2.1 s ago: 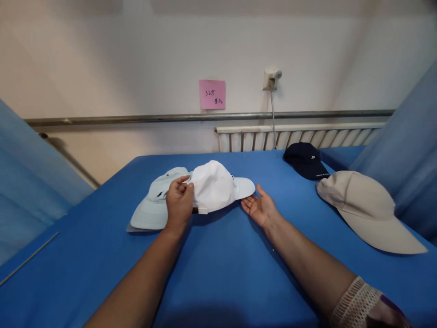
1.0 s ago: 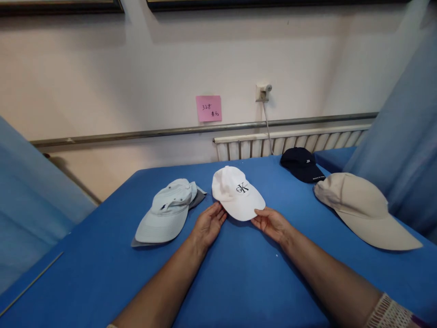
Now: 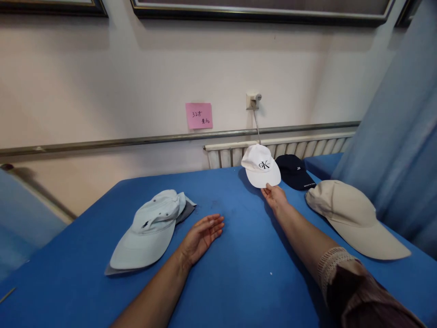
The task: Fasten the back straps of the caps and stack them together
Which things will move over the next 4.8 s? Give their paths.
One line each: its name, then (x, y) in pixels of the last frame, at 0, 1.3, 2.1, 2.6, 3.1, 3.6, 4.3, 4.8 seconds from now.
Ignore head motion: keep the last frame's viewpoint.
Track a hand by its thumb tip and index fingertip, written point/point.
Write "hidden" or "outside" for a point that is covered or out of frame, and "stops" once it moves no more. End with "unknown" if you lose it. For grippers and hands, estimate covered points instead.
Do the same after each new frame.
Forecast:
pale blue cap: (149, 230) (143, 234) (235, 221) (229, 222) (232, 212) (231, 207) (229, 208) (225, 209)
left hand: (216, 223)/(219, 217) (185, 217)/(185, 208) (201, 220)/(208, 214) (199, 210)/(195, 195) (243, 247)/(245, 239) (241, 248)/(246, 240) (240, 250)/(240, 247) (231, 230)/(232, 229)
right hand: (266, 185)/(270, 181) (235, 239)/(233, 232) (261, 201)/(253, 207) (253, 208)/(256, 203) (258, 208)/(258, 204) (249, 222)/(247, 216) (249, 240)/(245, 240) (244, 218)/(245, 218)

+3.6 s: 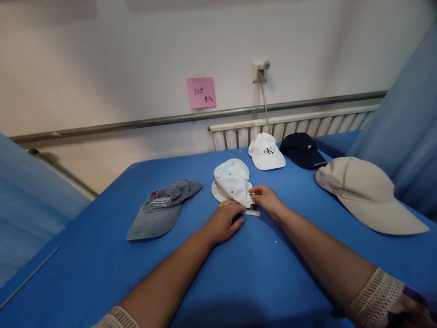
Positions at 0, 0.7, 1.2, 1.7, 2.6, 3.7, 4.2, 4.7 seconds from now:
left hand: (243, 220)/(248, 213) (242, 222)/(242, 220) (233, 205)/(234, 203) (235, 206)/(236, 207) (236, 207)/(238, 209) (233, 206)/(233, 206) stops
right hand: (252, 198)/(250, 193) (251, 214)/(247, 214) (246, 193)/(248, 193) (244, 196)/(245, 196) stops

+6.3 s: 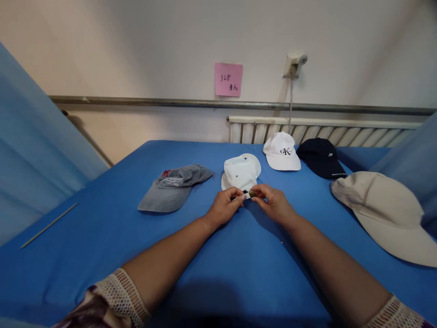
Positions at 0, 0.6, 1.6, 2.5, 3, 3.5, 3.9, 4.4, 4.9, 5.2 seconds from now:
left hand: (246, 197)/(244, 201) (246, 199)/(245, 203) (246, 200)/(247, 199) (245, 200)/(246, 198) (246, 201)/(246, 198) (245, 200)/(241, 193) (245, 203)/(246, 195) (246, 202)/(244, 200) (245, 202)/(242, 199) (245, 201)/(244, 196)

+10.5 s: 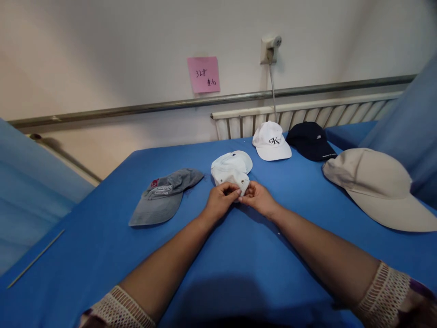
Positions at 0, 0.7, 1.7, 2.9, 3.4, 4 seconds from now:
right hand: (237, 200)/(241, 188) (235, 200)/(240, 191) (237, 199)/(242, 192) (242, 188)/(241, 186) stops

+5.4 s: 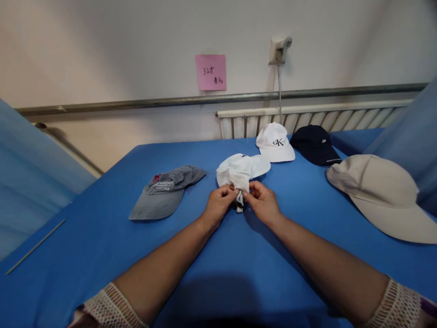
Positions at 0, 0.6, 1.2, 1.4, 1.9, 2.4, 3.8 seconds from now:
pale blue cap: (240, 172) (241, 172) (242, 171) (243, 171) (243, 171) (245, 174) (250, 175)
left hand: (240, 191)/(235, 201) (240, 194)/(237, 196) (239, 192)/(236, 190) (243, 198)/(239, 193) (238, 198)/(244, 187) (235, 194)/(242, 187) (233, 191)/(235, 186)
right hand: (242, 193)/(242, 190) (243, 193)/(243, 189) (242, 192)/(243, 187) (244, 191)/(246, 185) (246, 189)/(246, 185) (243, 191)/(244, 196) (259, 187)/(254, 174)

